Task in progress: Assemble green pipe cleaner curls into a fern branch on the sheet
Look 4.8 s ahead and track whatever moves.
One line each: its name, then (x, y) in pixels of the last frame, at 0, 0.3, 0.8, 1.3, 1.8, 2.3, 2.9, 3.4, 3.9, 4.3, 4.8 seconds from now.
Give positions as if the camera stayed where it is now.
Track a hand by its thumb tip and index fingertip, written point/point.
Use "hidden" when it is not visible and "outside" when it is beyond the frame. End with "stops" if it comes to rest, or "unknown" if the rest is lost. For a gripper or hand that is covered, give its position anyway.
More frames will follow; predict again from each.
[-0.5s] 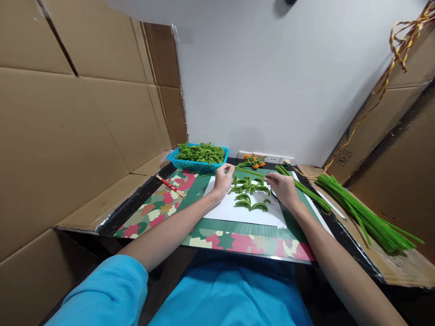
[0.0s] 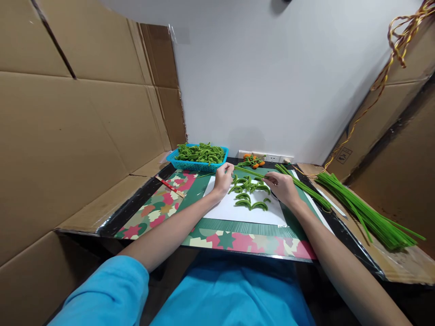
long green pipe cleaner: (245, 170) (245, 169) (248, 174) (250, 172) (251, 172) (251, 171) (248, 179) (251, 175) (266, 173) stops
right hand: (263, 178)/(263, 179) (262, 179)/(262, 178) (257, 175)/(254, 174) (257, 179)/(251, 175) (260, 177)/(253, 175) (264, 174)/(257, 171) (258, 179)/(254, 177) (252, 184)/(252, 182) (263, 174)/(263, 178) (264, 173)/(265, 175) (265, 173)/(266, 175)

